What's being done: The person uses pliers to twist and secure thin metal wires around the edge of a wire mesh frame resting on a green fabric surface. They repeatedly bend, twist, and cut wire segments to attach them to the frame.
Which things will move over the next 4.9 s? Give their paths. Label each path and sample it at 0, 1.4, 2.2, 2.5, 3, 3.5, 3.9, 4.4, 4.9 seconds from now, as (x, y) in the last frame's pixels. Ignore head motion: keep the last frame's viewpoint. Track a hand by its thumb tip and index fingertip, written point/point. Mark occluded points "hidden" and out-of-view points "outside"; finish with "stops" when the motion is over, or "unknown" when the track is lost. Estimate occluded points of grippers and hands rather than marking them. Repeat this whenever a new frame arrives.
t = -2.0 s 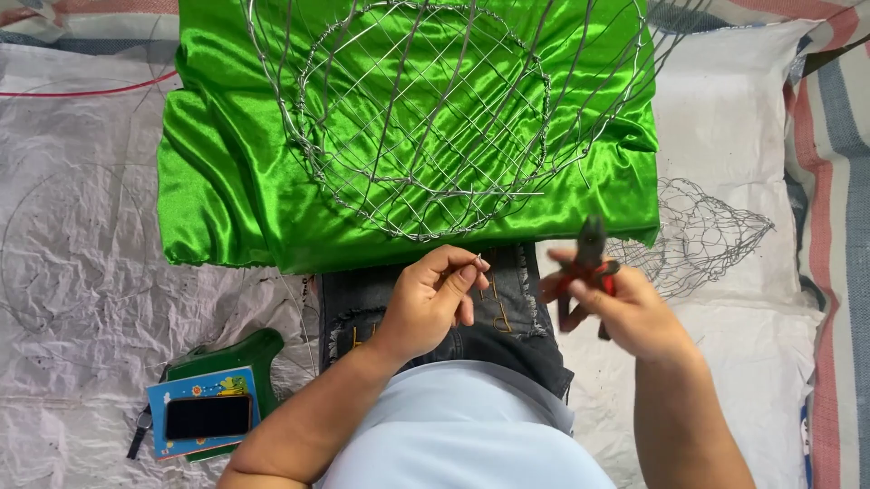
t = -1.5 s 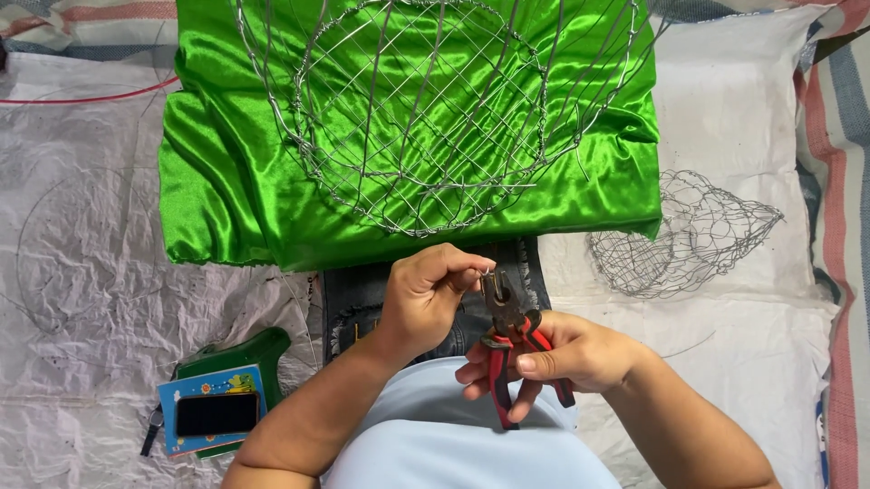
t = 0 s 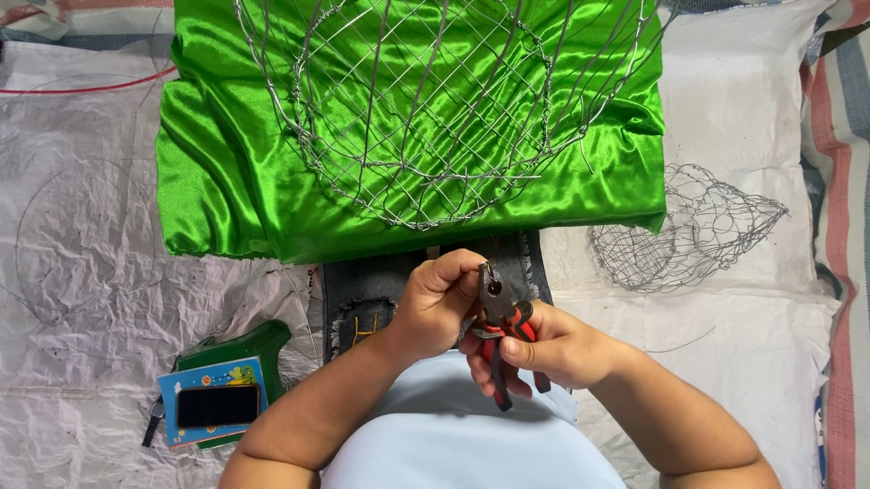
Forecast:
red and black pliers: (503, 326) (535, 319) (540, 325) (530, 332) (524, 327) (517, 327) (515, 329) (519, 333) (566, 326)
short piece of thin metal wire: (480, 272) (494, 288) (496, 282) (488, 275) (490, 284) (485, 284) (489, 283) (488, 288) (496, 313)
left hand: (478, 275)/(492, 287) (492, 287)/(497, 309) (493, 283)/(498, 312) (482, 279)/(485, 307) (491, 292)/(494, 320) (481, 273)/(475, 317) (480, 274)/(482, 312) (482, 285)/(473, 314) (496, 306)/(453, 330)
right hand: (503, 347)/(466, 353) (523, 342)/(530, 363) (524, 349)/(505, 345) (537, 368)/(498, 362) (535, 355)/(496, 364) (525, 356)/(485, 342) (524, 358)/(482, 347) (520, 357)/(511, 370) (575, 339)/(574, 319)

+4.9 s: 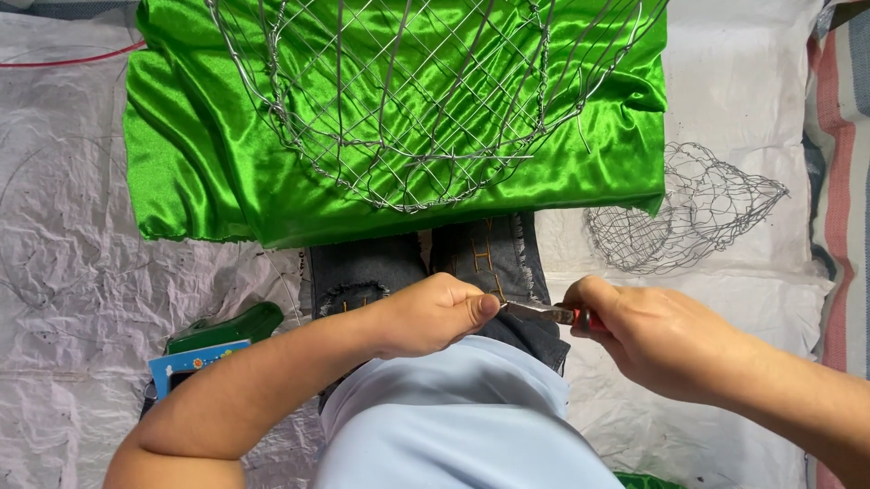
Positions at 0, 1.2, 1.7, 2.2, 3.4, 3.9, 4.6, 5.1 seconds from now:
red and black pliers: (568, 316) (545, 282) (562, 250) (558, 256) (568, 283) (564, 286) (557, 276) (540, 269)
short piece of thin metal wire: (498, 304) (515, 249) (516, 258) (521, 267) (533, 276) (525, 284) (518, 272) (504, 260)
left hand: (498, 299)/(453, 322) (504, 259)/(515, 239) (519, 260)/(542, 273) (521, 269)/(541, 290) (538, 278)/(552, 293) (527, 294)/(544, 320) (517, 276)/(537, 300) (496, 260)/(514, 274)
right hand: (578, 330)/(576, 309) (539, 320)/(534, 267) (579, 256)/(587, 206) (577, 263)/(571, 216) (538, 312)/(541, 324) (540, 309)/(529, 259) (512, 296)/(507, 276) (526, 285)/(525, 257)

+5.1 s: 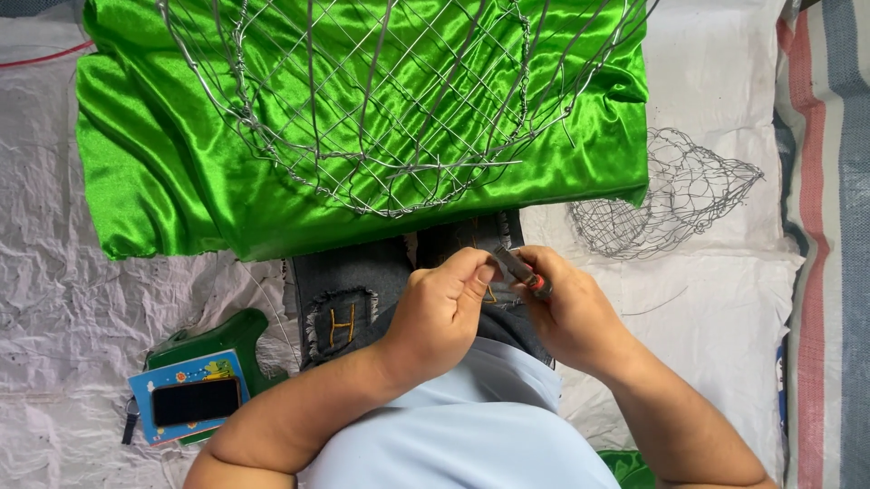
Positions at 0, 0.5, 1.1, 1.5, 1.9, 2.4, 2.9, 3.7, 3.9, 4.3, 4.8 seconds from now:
red and black pliers: (525, 274) (499, 263) (623, 187) (586, 140) (588, 154) stops
short piece of thin metal wire: (488, 262) (468, 257) (363, 264) (363, 269) (391, 251) (435, 231) (419, 209) (421, 206) (411, 208) (415, 241) (434, 267)
left hand: (479, 265)/(499, 278) (460, 264)/(479, 270) (357, 266)/(376, 264) (358, 270)/(369, 278) (381, 251)/(396, 250) (435, 239)/(430, 208) (422, 200)/(424, 189) (418, 195)/(428, 189) (410, 195)/(425, 193) (417, 212)/(435, 201) (394, 248)/(395, 232)
right hand: (511, 285)/(509, 257) (509, 270)/(498, 235) (618, 200)/(618, 179) (576, 159)/(605, 116) (519, 207)/(528, 194) (416, 277)/(418, 277) (402, 244)/(400, 243) (403, 249)/(400, 251) (425, 246)/(425, 230) (459, 283)/(456, 256) (474, 295)/(470, 293)

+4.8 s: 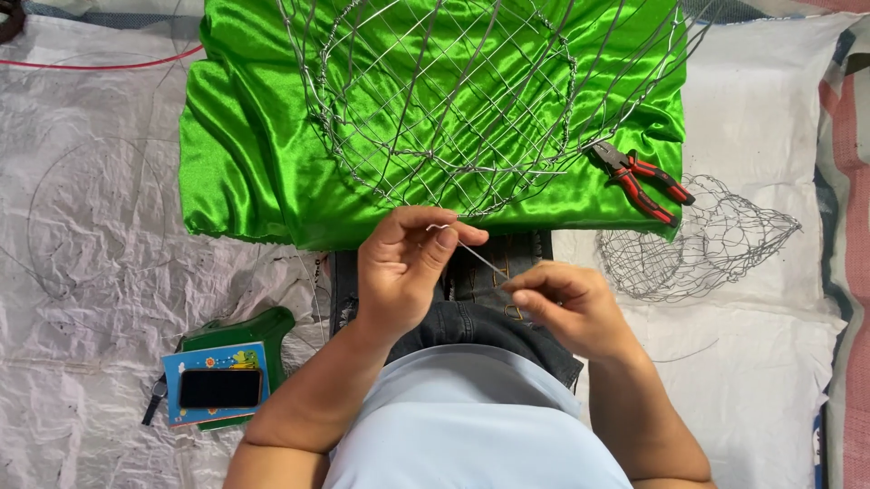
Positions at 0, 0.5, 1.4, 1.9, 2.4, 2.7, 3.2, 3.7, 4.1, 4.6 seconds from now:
red and black pliers: (635, 177) (635, 177) (631, 182) (641, 188) (549, 327) (537, 309) (542, 275) (501, 258) (480, 229) (480, 229)
short piece of thin metal wire: (483, 261) (497, 253) (479, 226) (472, 218) (480, 221) (490, 220) (485, 225) (478, 243) (466, 262) (467, 264)
left hand: (453, 234)/(455, 220) (450, 321)/(442, 295) (473, 233)/(485, 213) (472, 233)/(480, 196) (478, 232)/(492, 195) (486, 232)/(501, 198) (477, 232)/(496, 201) (484, 235)/(503, 202) (476, 225)/(495, 232) (473, 224)/(487, 230)
right hand: (514, 295)/(509, 294) (569, 207)/(559, 213) (630, 211)/(659, 176) (632, 219)/(656, 182) (552, 354)/(513, 339) (556, 340)/(492, 319) (522, 299)/(525, 252) (459, 299)/(469, 273) (451, 263)/(458, 234) (456, 245)/(462, 247)

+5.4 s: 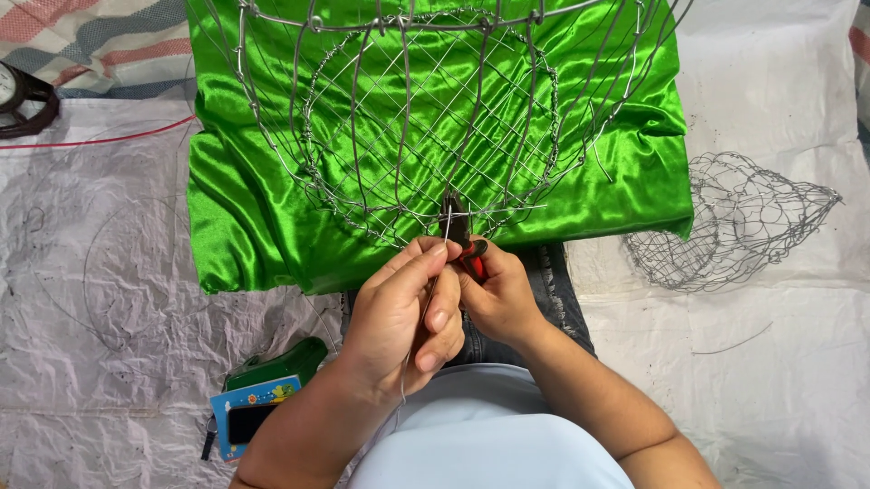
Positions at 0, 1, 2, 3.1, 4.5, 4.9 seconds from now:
red and black pliers: (465, 247) (466, 252) (598, 224) (631, 152) (604, 211) (604, 211)
short piece of thin metal wire: (430, 285) (443, 278) (469, 300) (449, 313) (492, 324) (490, 325)
left hand: (439, 250)/(455, 251) (445, 258)/(468, 236) (471, 251)/(485, 257) (413, 276)/(417, 268) (481, 333)/(483, 307) (483, 336)/(482, 321)
right hand: (448, 265)/(450, 265) (447, 269)/(445, 278) (597, 213)/(582, 179) (623, 180)/(657, 135) (499, 321)/(542, 338) (498, 332)/(523, 329)

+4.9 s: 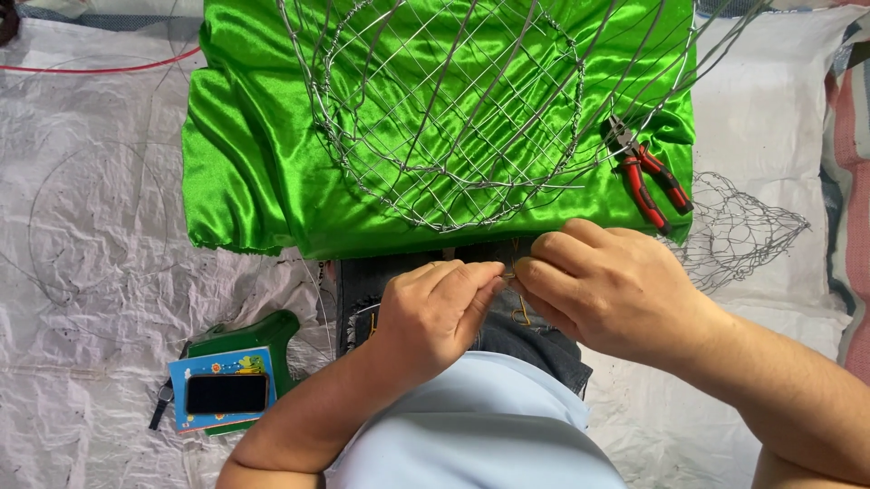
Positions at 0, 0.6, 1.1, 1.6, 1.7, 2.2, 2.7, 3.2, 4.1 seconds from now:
red and black pliers: (639, 166) (637, 153) (669, 227) (589, 303) (584, 302) (585, 285) (581, 287) (590, 296) (599, 318)
short piece of thin metal wire: (507, 273) (518, 260) (534, 256) (568, 251) (565, 250) (570, 252) (563, 254) (550, 265) (565, 292)
left hand: (499, 282)/(499, 268) (517, 262)/(537, 260) (528, 263)/(544, 257) (556, 256)/(571, 244) (553, 255)/(569, 243) (562, 260)/(575, 245) (562, 260)/(574, 249) (544, 270)/(556, 283) (563, 289)/(572, 290)
right hand: (515, 280)/(539, 279) (637, 202)/(675, 163) (652, 249)/(659, 246) (575, 350)/(556, 304) (571, 347)/(562, 300) (567, 301)/(597, 265) (562, 303)/(589, 268) (575, 322)/(587, 273) (593, 360)/(578, 314)

